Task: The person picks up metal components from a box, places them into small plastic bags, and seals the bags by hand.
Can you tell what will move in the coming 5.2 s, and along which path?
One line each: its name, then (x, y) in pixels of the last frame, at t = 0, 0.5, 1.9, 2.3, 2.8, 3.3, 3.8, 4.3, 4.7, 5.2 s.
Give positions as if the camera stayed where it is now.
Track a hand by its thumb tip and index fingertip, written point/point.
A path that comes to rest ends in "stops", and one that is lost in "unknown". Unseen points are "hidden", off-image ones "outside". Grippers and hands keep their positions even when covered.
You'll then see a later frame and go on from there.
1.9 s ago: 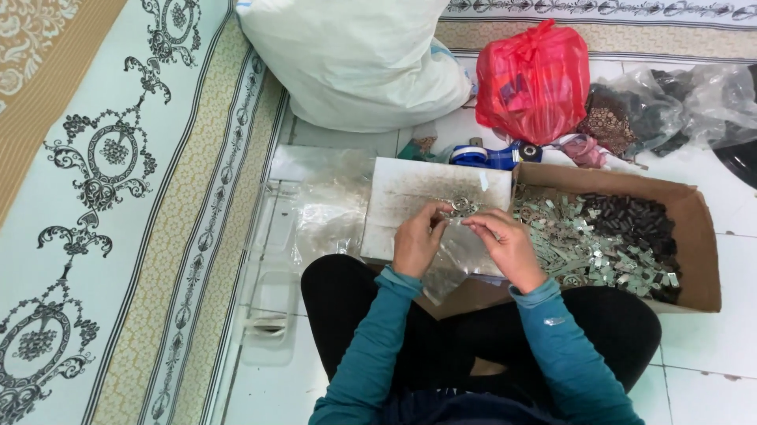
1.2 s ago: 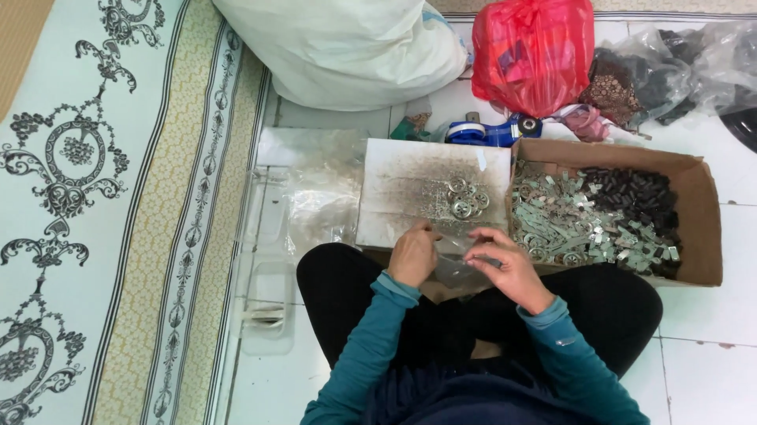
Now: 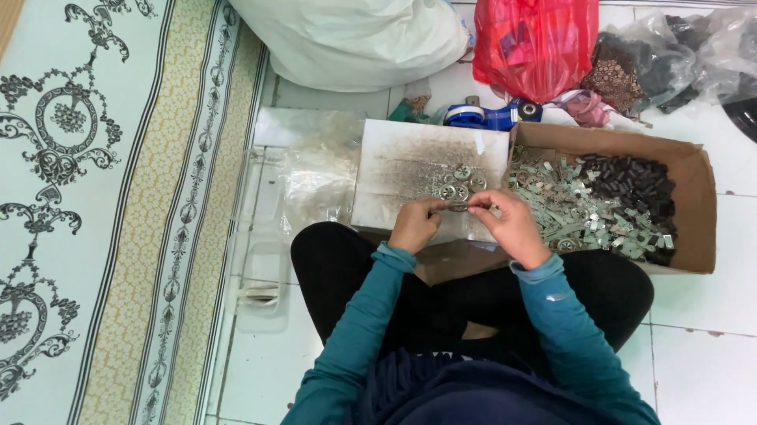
small clear plastic bag: (450, 228) (444, 219) (441, 205) (447, 203) (445, 201) (438, 200) (437, 198) (454, 182) (450, 188) (447, 185)
round metal ring: hidden hidden (467, 190) (477, 190) (450, 194) hidden hidden hidden hidden hidden
round metal ring: hidden hidden hidden hidden hidden (473, 194) (486, 165) hidden hidden hidden
round metal ring: hidden hidden hidden hidden hidden hidden hidden hidden (486, 186) (475, 157)
left hand: (438, 214)/(450, 202) (415, 221)/(442, 197) (423, 199)/(440, 180) (427, 198)/(444, 178) (431, 193)/(443, 174) (421, 190)/(440, 167) (423, 182)/(436, 162) (431, 173)/(450, 149) (433, 180)/(449, 162) (434, 172)/(449, 152)
right hand: (468, 211)/(468, 203) (457, 189)/(452, 181) (463, 197)/(467, 182) (485, 191)/(487, 181) (470, 178)/(471, 161) (471, 202)/(472, 185) (495, 169)/(494, 162) (493, 171)/(491, 163) (485, 195)/(487, 178) (480, 157)/(484, 148)

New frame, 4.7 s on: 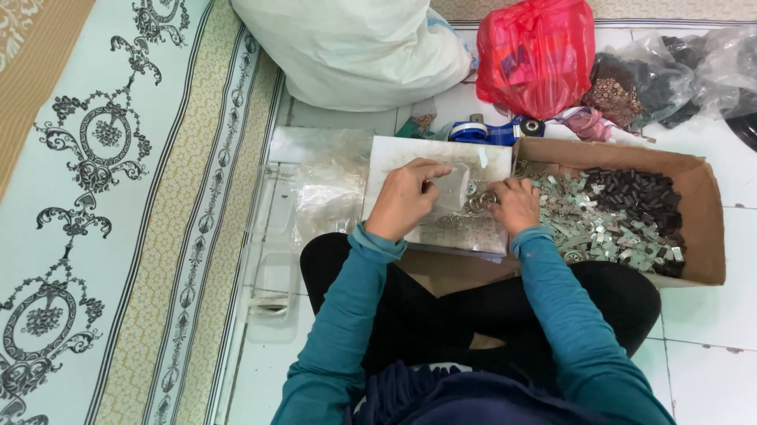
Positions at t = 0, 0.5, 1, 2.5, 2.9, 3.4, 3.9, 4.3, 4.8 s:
small clear plastic bag: (448, 192) (446, 190) (450, 188) (435, 196) (432, 195) (443, 191) (441, 197) (436, 199) (437, 204)
round metal ring: (488, 197) (472, 163) hidden hidden hidden hidden hidden hidden hidden
round metal ring: hidden hidden hidden (469, 188) (475, 170) hidden hidden hidden hidden
round metal ring: hidden hidden hidden hidden hidden hidden (476, 203) (445, 176) hidden
right hand: (488, 205)/(489, 189) (476, 164)/(480, 154) (475, 206)/(482, 195) (465, 193)/(469, 179) (483, 171)/(486, 163) (473, 185)/(472, 177) (471, 206)/(474, 197) (456, 172)/(462, 162) (466, 199)/(471, 182)

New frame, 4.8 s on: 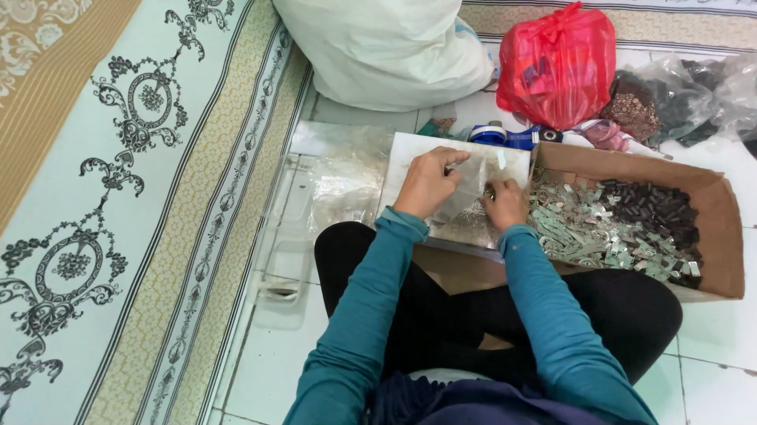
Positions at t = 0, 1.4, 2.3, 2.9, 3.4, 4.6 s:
small clear plastic bag: (462, 189) (464, 180) (474, 194) (539, 167) (533, 178) (535, 176)
left hand: (453, 172)/(468, 153) (456, 155)/(472, 137) (475, 163)/(507, 132) (499, 230)/(492, 183) (507, 235)/(508, 221) (485, 215)/(482, 189)
right hand: (484, 198)/(489, 183) (478, 193)/(479, 185) (466, 219)/(479, 172) (512, 184)/(513, 174) (536, 189)/(535, 185) (503, 188)/(504, 187)

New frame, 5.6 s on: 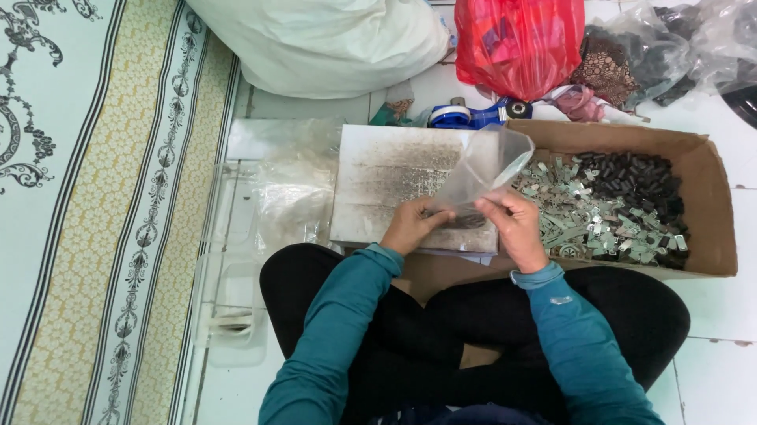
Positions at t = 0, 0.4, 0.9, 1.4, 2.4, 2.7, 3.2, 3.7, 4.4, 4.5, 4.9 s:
small clear plastic bag: (483, 177) (496, 153) (453, 223) (450, 230) (451, 236) (449, 231) (457, 213) (444, 209) stops
left hand: (457, 215)/(453, 210) (443, 165)/(447, 156) (430, 236)/(456, 213) (423, 246)/(450, 220) (425, 251)/(453, 228) (430, 248)/(449, 238) (446, 222)/(437, 212) (425, 213)/(413, 197) (447, 259)/(451, 218) (438, 253)/(448, 220) (438, 246)/(449, 221)
right hand: (468, 201)/(472, 201) (478, 170)/(477, 163) (469, 229)/(459, 217) (488, 263)/(469, 251) (487, 273)/(465, 239) (479, 267)/(454, 243) (471, 220)/(490, 191) (469, 226)/(467, 206) (461, 223)/(457, 210) (462, 223)/(457, 210) (447, 248)/(453, 223)

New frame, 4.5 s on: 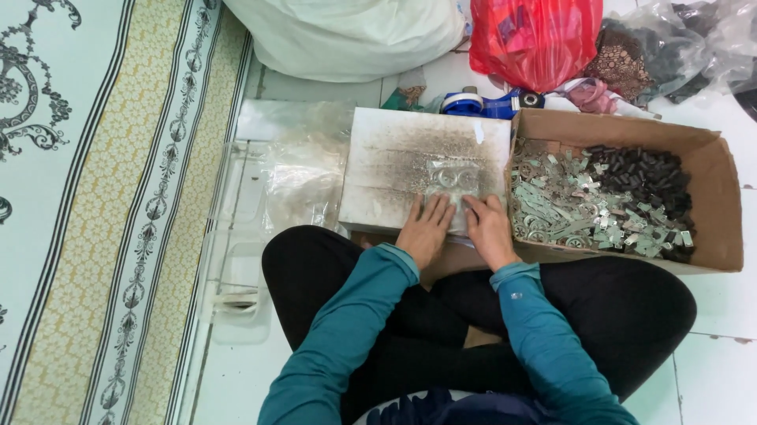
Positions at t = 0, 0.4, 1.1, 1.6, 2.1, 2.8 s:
left hand: (442, 239)/(454, 206) (443, 232)/(455, 208) (434, 200)/(432, 197) (440, 207)/(445, 205) (443, 207)/(440, 207) (438, 210)/(437, 206)
right hand: (467, 210)/(463, 196) (452, 233)/(460, 208) (471, 202)/(474, 193) (468, 207)/(463, 205) stops

